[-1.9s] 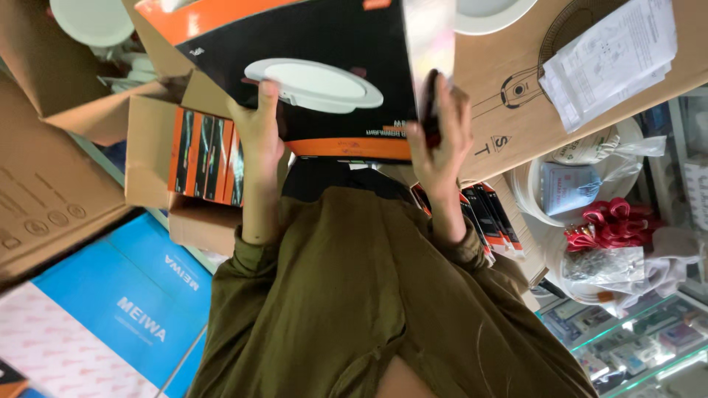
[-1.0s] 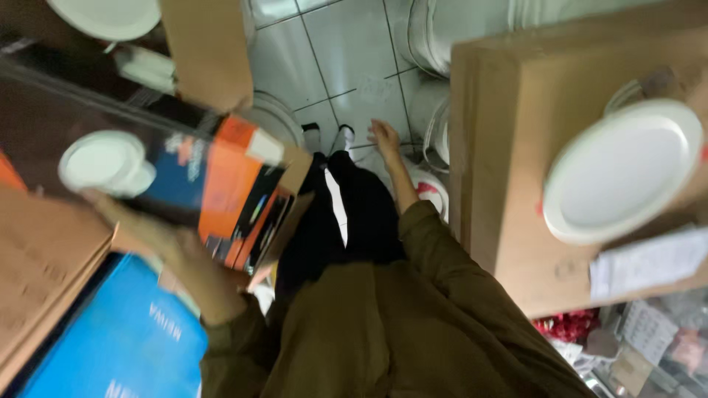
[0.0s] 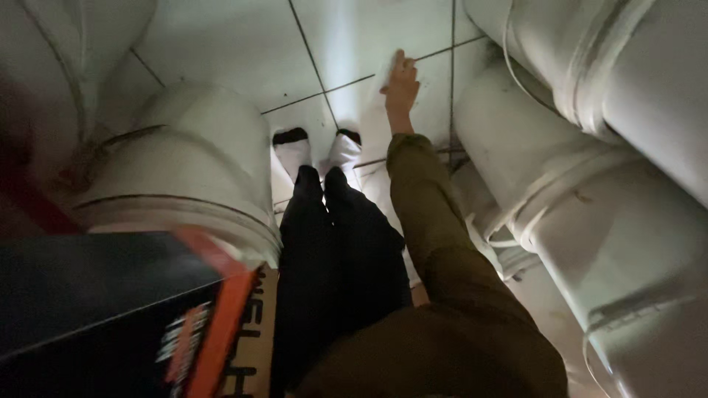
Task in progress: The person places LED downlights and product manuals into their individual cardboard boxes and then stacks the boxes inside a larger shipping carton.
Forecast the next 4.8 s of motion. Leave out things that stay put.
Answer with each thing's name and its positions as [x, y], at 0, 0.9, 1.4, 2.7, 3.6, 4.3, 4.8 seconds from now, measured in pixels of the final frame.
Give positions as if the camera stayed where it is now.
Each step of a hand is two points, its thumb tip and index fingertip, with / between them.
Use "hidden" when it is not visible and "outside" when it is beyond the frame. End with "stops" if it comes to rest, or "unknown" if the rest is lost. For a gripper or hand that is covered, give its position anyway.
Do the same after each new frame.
black and orange downlight box: [122, 315] outside hidden outside hidden hidden hidden
white paper manual sheet: [393, 64] hidden hidden outside hidden hidden hidden
left hand: [238, 216]/[239, 202] outside unknown
right hand: [384, 90]/[402, 44] outside unknown

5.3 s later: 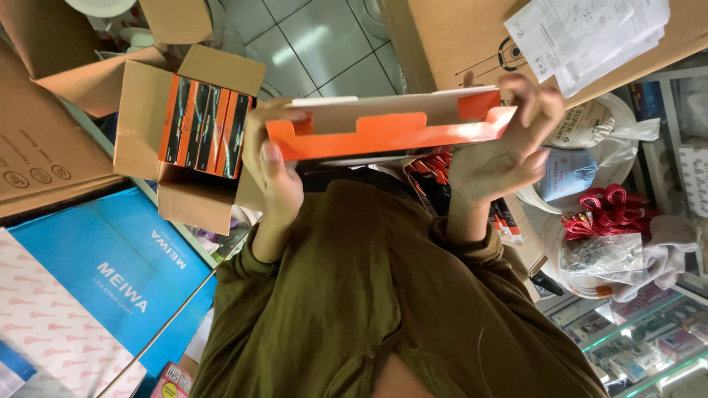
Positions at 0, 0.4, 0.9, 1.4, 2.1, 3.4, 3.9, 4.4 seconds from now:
black and orange downlight box: [387, 130] [389, 162] [390, 166] [389, 166] [373, 190] [371, 166] [362, 162] [374, 160]
left hand: [269, 151]/[295, 121] [278, 177]/[302, 153] [291, 190]/[295, 157] [299, 196]/[286, 157] [347, 211]/[330, 180] [330, 171]/[280, 146] [307, 177]/[249, 161] [303, 155]/[277, 155]
right hand: [532, 159]/[523, 104] [471, 189]/[504, 157] [474, 199]/[498, 155] [465, 199]/[500, 153] [437, 208]/[445, 184] [420, 187]/[425, 155] [445, 172]/[484, 133] [481, 166]/[490, 120]

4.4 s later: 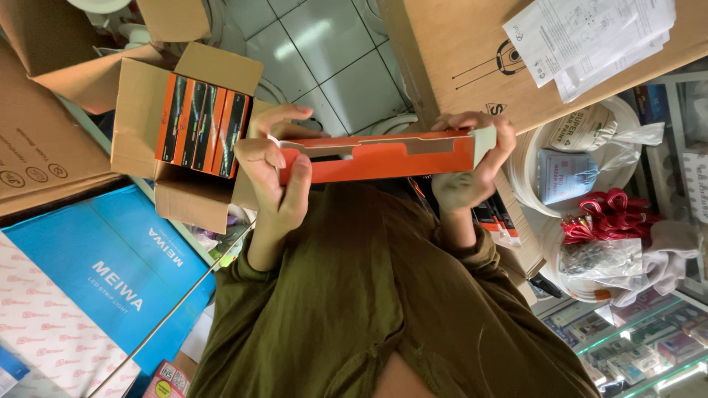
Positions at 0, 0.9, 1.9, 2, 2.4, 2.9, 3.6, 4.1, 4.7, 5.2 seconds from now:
black and orange downlight box: [378, 157] [372, 164] [376, 162] [386, 162] [391, 168] [406, 181] [401, 178] [401, 190] [402, 186] [406, 185]
left hand: [305, 150]/[279, 149] [285, 162]/[300, 112] [307, 153]/[278, 99] [318, 155]/[285, 106] [316, 187]/[293, 118] [353, 213]/[341, 170] [351, 210]/[350, 193] [353, 221]/[349, 204] [353, 215]/[350, 197] [354, 217]/[337, 199]
right hand: [489, 165]/[499, 117] [481, 160]/[458, 114] [419, 187]/[453, 145] [427, 184]/[455, 140] [435, 189]/[473, 146] [457, 198]/[503, 149] [447, 204]/[461, 174] [446, 211]/[456, 179] [448, 206]/[484, 161] [454, 207]/[490, 165]

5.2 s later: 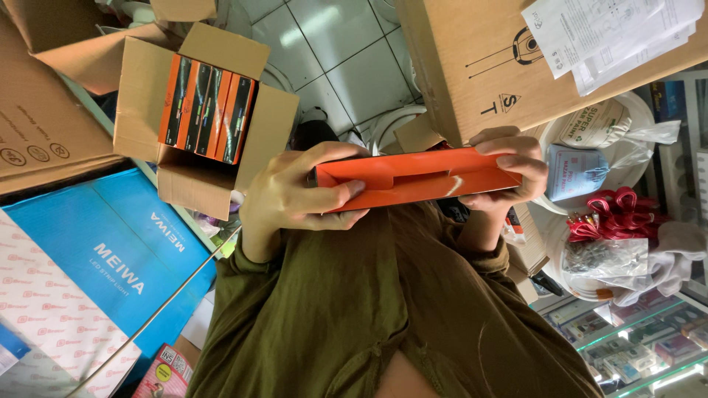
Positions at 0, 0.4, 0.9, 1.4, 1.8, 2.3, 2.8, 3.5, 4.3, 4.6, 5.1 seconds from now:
black and orange downlight box: [416, 178] [414, 180] [391, 137] [396, 76] [390, 140] [381, 107] [393, 118] [384, 115] [364, 132] [367, 131] [373, 142]
left hand: [361, 209]/[345, 190] [359, 209]/[356, 178] [359, 195]/[349, 168] [328, 142]/[293, 46] [328, 164]/[303, 70] [262, 105]/[299, 82] [263, 145]/[232, 113] [351, 150]/[297, 108] [370, 180]/[319, 143] [368, 184]/[317, 147] [371, 187]/[322, 135]
right hand: [463, 202]/[504, 160] [459, 205]/[503, 161] [444, 184]/[490, 131] [426, 176]/[457, 149] [449, 148]/[474, 129] [452, 167]/[467, 97] [521, 160]/[483, 80] [479, 124]/[508, 90] [387, 189]/[414, 96] [405, 135]/[405, 92] [415, 185]/[416, 130]

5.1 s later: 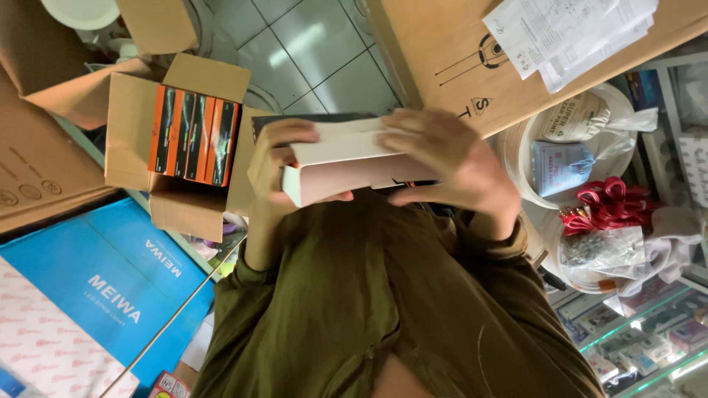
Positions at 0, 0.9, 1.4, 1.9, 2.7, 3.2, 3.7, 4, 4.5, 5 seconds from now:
black and orange downlight box: [354, 155] [379, 142] [370, 135] [369, 139] [358, 119] [346, 100] [313, 83] [311, 78] [327, 86] [340, 98]
white paper manual sheet: [555, 27] [600, 70] [522, 181] [386, 161] [360, 141] [352, 117] [351, 90] [348, 93] hidden hidden
round white LED downlight: hidden hidden hidden hidden outside [570, 94] [483, 98] [432, 146] [425, 154] [405, 141]
left hand: [356, 198]/[304, 152] [357, 187]/[308, 133] [357, 179]/[304, 130] [359, 188]/[302, 145] [349, 174]/[280, 142] [350, 151]/[283, 127] [348, 131]/[285, 133] [334, 123]/[285, 132] [330, 145]/[303, 143] [346, 156]/[323, 154]
right hand: [399, 192]/[394, 140] [620, 117]/[626, 113] [607, 184]/[607, 167] [446, 189]/[445, 172] outside [670, 123]/[691, 77] [540, 132]/[553, 89] [509, 145]/[504, 105] [501, 143]/[487, 104] [473, 122]/[469, 102]

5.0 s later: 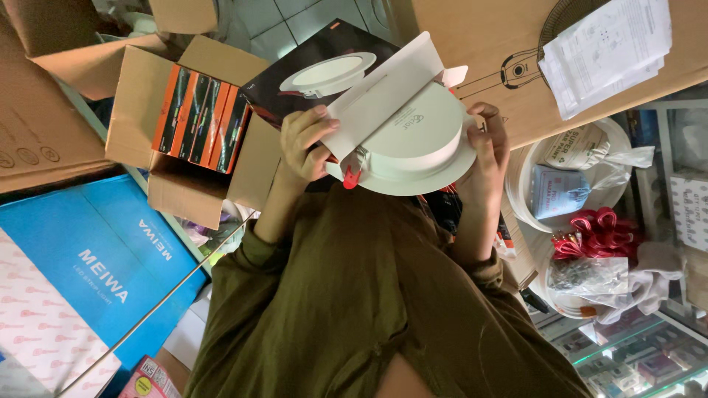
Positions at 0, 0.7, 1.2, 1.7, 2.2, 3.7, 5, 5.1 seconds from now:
black and orange downlight box: [348, 91] [361, 105] [374, 103] [381, 119] [375, 138] [412, 145] [387, 140] [389, 140]
round white LED downlight: [407, 142] [404, 134] [410, 151] [386, 155] [364, 159] hidden hidden hidden
left hand: [348, 149]/[326, 145] [346, 124]/[321, 123] [354, 132]/[315, 109] [356, 160]/[315, 139] [345, 193]/[295, 140] [350, 168]/[350, 167] [320, 133]/[323, 131] [326, 139]/[325, 135]
right hand: [476, 129]/[473, 111] [451, 155]/[456, 130] [462, 173]/[459, 152] [424, 157]/[414, 146] [523, 173]/[535, 123] [493, 144]/[486, 127] [436, 159]/[452, 144] [435, 157]/[455, 144]

